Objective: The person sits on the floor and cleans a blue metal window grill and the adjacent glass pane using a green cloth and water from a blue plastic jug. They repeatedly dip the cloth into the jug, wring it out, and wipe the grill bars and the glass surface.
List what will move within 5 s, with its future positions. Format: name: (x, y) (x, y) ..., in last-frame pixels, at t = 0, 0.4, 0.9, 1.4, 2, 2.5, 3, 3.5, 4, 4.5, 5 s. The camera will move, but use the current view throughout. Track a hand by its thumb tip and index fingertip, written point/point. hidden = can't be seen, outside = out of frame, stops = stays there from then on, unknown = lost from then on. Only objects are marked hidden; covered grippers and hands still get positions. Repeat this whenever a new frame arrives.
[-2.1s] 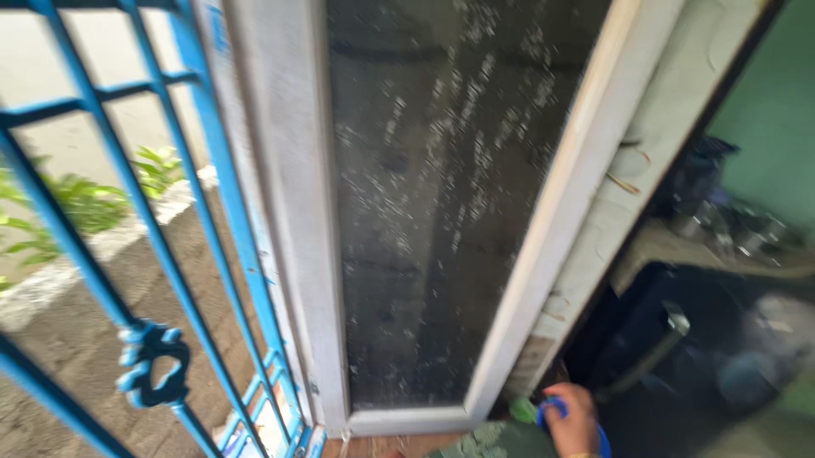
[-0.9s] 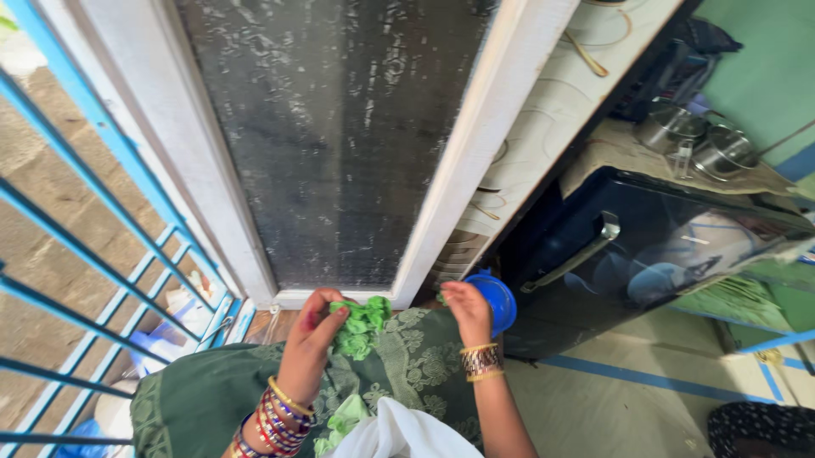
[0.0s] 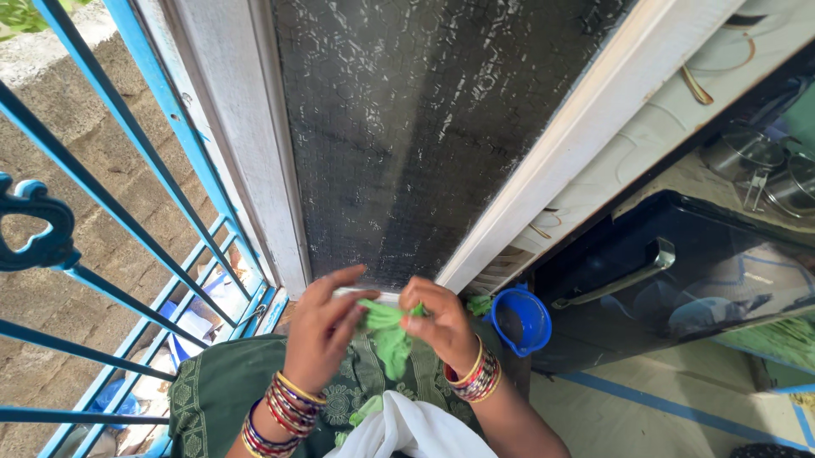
green cleaning cloth: (390, 331) (359, 326) (388, 322) (394, 308) (392, 313) (395, 306) (408, 331) (423, 332) (412, 294) (400, 351) (437, 327)
left hand: (360, 314)/(368, 302) (303, 272)/(317, 281) (388, 309)/(377, 304) (323, 318)/(369, 279) (320, 290)/(325, 279) (325, 300)/(320, 277) (333, 299)/(337, 275) (331, 310)/(351, 299) (355, 323)/(355, 287) (315, 332)/(335, 311) (410, 353)/(405, 324)
right hand: (404, 323)/(411, 324) (405, 321)/(406, 317) (408, 303)/(401, 308) (451, 278)/(432, 269) (462, 299)/(463, 274) (493, 306)/(488, 280) (511, 319)/(508, 286) (497, 320)/(495, 270) (472, 326)/(507, 273) (470, 334)/(461, 316) (464, 345)/(448, 303)

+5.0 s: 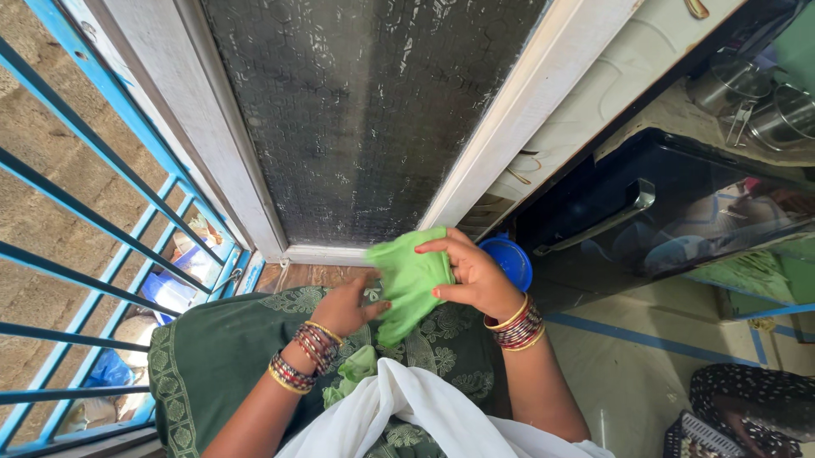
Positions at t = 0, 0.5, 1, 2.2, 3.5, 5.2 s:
green cleaning cloth: (410, 280) (392, 274) (385, 267) (364, 277) hidden hidden
left hand: (386, 309)/(380, 280) (345, 270)/(342, 253) (341, 270)/(339, 260) (355, 275)/(370, 231) outside outside
right hand: (435, 295)/(417, 253) (446, 281)/(436, 247) (441, 254)/(429, 244) (366, 322)/(366, 292) unknown

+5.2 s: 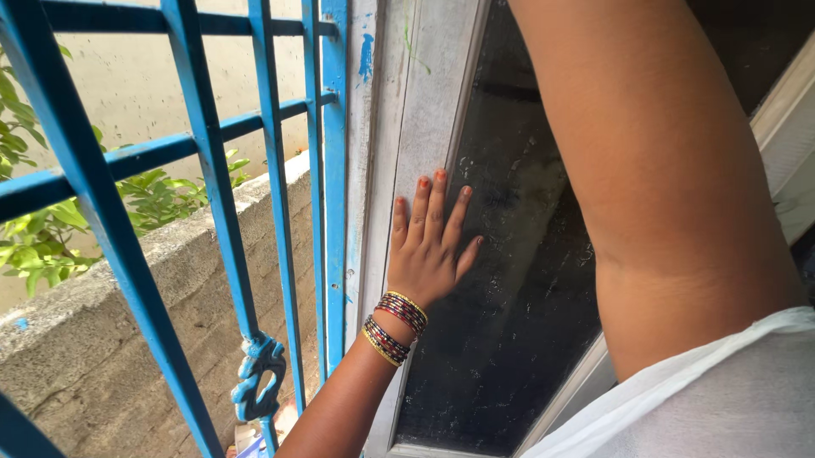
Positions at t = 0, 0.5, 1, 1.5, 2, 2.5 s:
green cleaning cloth: hidden hidden hidden (391, 194) (337, 389) (387, 413)
left hand: (478, 236)/(463, 185) (480, 248)/(471, 197) (469, 288)/(466, 262) (461, 393)/(469, 385) outside (344, 430)/(368, 410)

